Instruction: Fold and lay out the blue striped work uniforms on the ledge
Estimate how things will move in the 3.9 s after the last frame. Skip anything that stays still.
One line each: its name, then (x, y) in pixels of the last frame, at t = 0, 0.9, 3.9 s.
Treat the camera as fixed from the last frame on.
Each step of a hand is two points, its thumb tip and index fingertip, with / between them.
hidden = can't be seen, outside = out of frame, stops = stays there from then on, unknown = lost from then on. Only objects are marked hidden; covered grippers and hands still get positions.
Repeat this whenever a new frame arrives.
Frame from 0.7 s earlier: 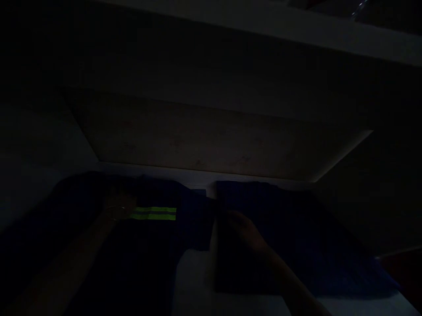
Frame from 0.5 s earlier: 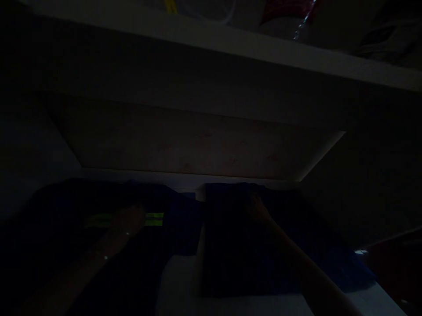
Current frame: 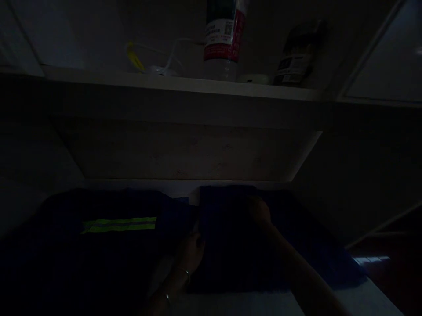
navy work shirt with wide reflective stripes: (264, 241) (261, 278) outside
left hand: (202, 241)/(202, 235) outside/(241, 276) (166, 277)/(165, 259)
right hand: (248, 200)/(246, 200) (292, 252)/(297, 239) (296, 248)/(293, 235)

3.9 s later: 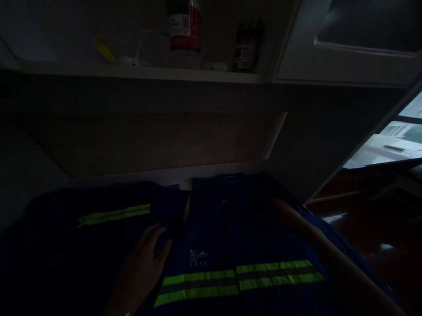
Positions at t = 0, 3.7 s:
navy work shirt with wide reflective stripes: (241, 259) (117, 218)
left hand: (164, 241)/(162, 231) (112, 211)/(112, 204)
right hand: (269, 209)/(268, 200) (161, 239)/(154, 229)

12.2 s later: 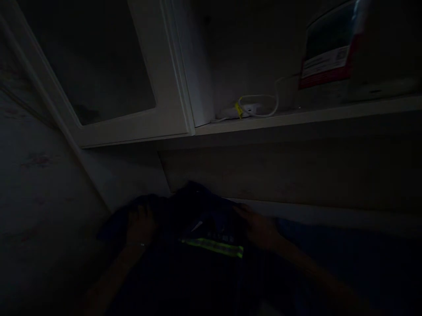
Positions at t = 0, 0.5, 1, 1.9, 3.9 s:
navy work shirt with narrow reflective stripe: (194, 268) (196, 264) (184, 282) stops
lighter blue work shirt with thin stripes: (349, 268) (349, 268) (349, 268) outside outside
left hand: (151, 217)/(147, 203) (174, 211)/(173, 215) (215, 241)/(214, 229) (320, 299)/(315, 288) outside
right hand: (249, 226)/(231, 205) (247, 225)/(245, 212) (267, 255)/(258, 248) (340, 236)/(335, 234) unknown

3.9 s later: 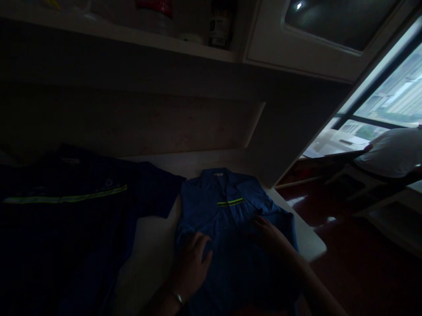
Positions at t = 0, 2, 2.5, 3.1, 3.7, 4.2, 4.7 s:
lighter blue work shirt with thin stripes: (234, 246) (200, 246) outside outside (54, 256) (27, 288) (27, 288)
left hand: (210, 250)/(214, 241) (132, 246)/(132, 232) unknown

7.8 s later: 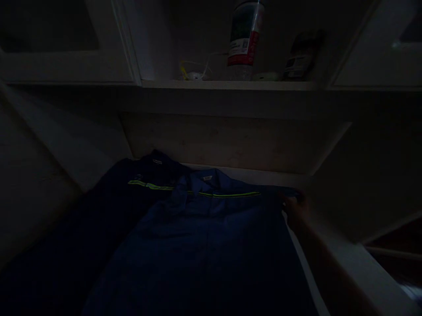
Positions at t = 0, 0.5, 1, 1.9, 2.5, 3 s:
lighter blue work shirt with thin stripes: (208, 255) (260, 262) (258, 264) (251, 262) (246, 257) (247, 257)
right hand: (274, 189)/(287, 185) (327, 224)/(345, 219) (287, 278)/(280, 261) (270, 262)/(267, 251) (268, 258)/(266, 249) (268, 258)/(267, 249)

